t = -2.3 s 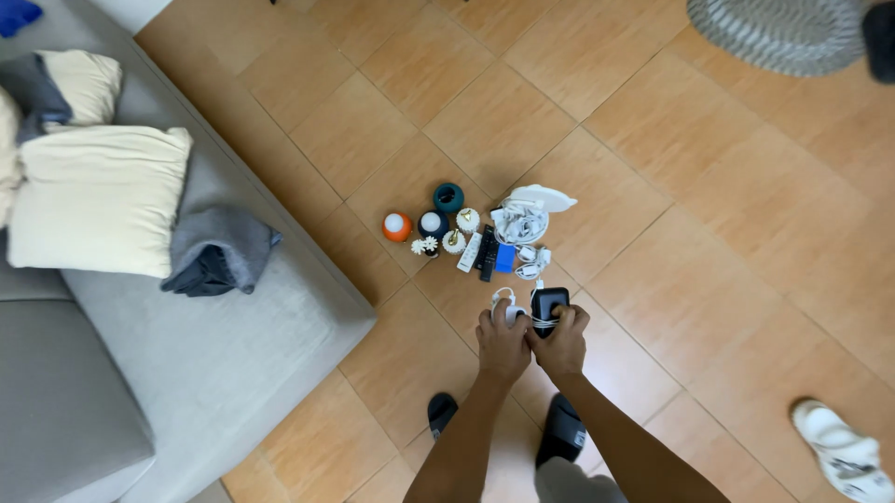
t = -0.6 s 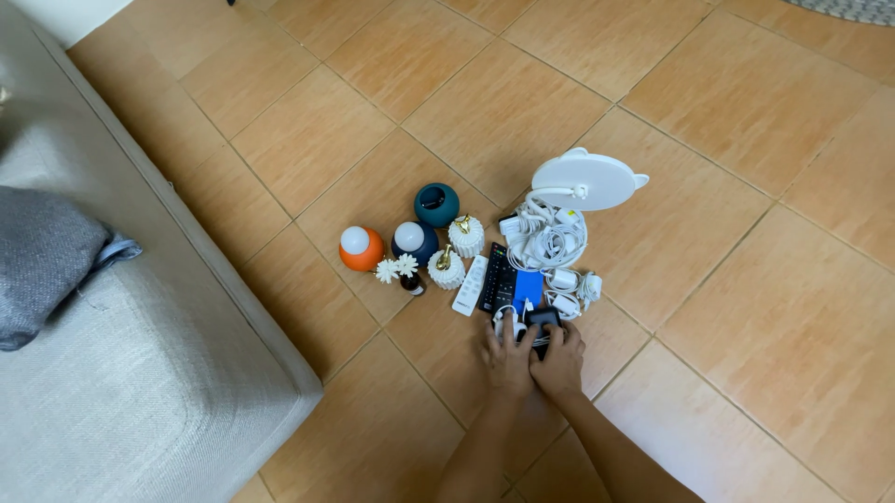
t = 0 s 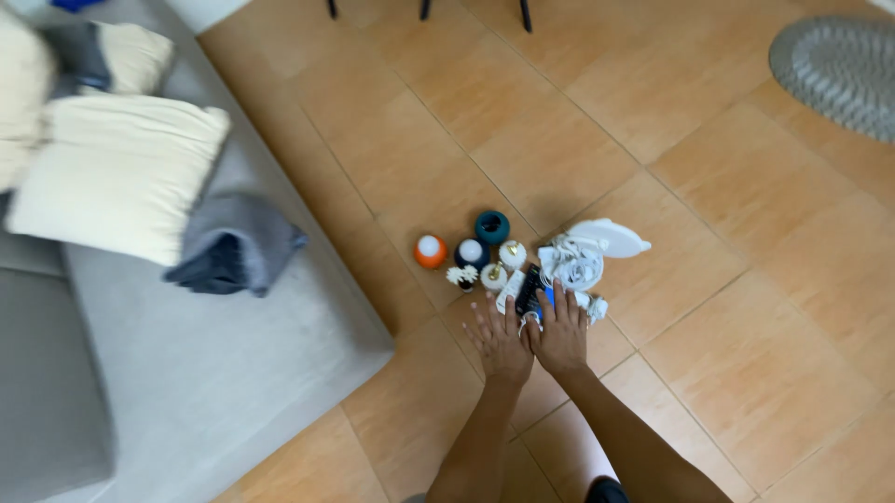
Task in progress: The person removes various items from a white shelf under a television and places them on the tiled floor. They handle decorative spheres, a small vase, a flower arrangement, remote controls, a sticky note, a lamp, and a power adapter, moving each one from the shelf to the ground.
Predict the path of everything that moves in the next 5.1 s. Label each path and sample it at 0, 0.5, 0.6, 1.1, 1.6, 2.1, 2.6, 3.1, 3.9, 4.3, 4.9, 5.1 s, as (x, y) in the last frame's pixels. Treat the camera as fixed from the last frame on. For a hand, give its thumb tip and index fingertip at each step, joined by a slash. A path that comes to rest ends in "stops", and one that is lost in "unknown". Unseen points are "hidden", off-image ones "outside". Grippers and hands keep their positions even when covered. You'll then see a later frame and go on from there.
left hand: (527, 325)/(508, 299) (340, 174)/(300, 124) (288, 143)/(243, 87) (223, 46)/outside outside outside outside outside outside outside outside outside
right hand: (528, 319)/(543, 289) (345, 170)/(349, 110) (297, 137)/(305, 73) (235, 29)/outside outside outside outside outside outside outside outside outside

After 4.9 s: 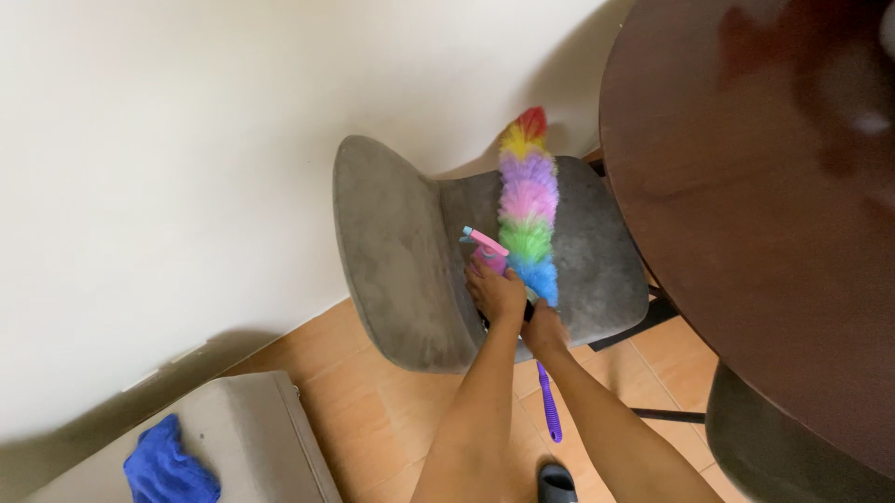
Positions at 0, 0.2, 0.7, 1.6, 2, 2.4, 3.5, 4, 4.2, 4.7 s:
pink spray bottle: (488, 258) (488, 260) (490, 296) (585, 371) (643, 422) outside hidden hidden hidden hidden
light blue and black cloth: (526, 310) (524, 301) (536, 277) (590, 342) (661, 382) outside hidden hidden hidden hidden
left hand: (510, 270)/(472, 255) (506, 261)/(474, 247) (508, 293)/(490, 277) (601, 381)/(594, 370) (672, 430)/(655, 412) outside unknown
right hand: (516, 320)/(539, 309) (514, 316)/(528, 308) (541, 291)/(552, 287) (600, 368)/(590, 350) (668, 419)/(663, 387) outside unknown

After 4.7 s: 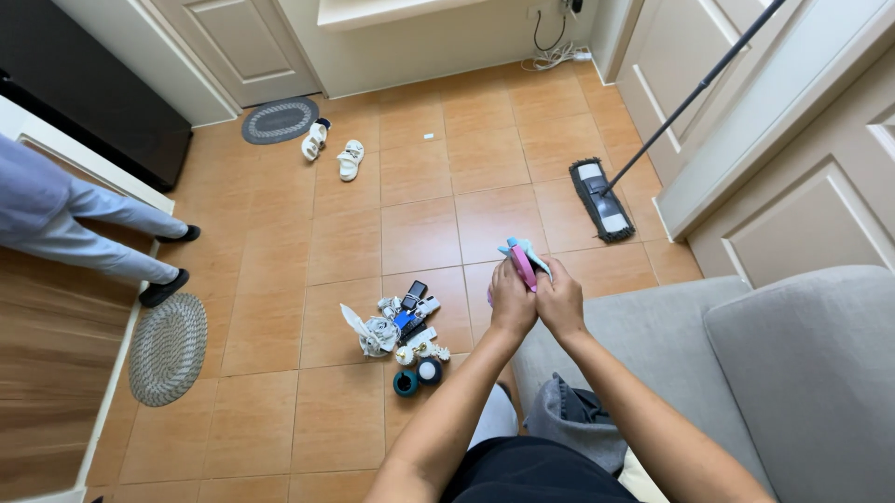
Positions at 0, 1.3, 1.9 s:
pink spray bottle: (517, 275) (557, 140) (563, 70)
light blue and black cloth: (534, 260) (572, 139) (582, 65)
left hand: (536, 271)/(524, 264) (568, 140)/(556, 129) (575, 69)/(560, 62)
right hand: (542, 270)/(537, 256) (581, 131)/(578, 128) (584, 61)/(577, 57)

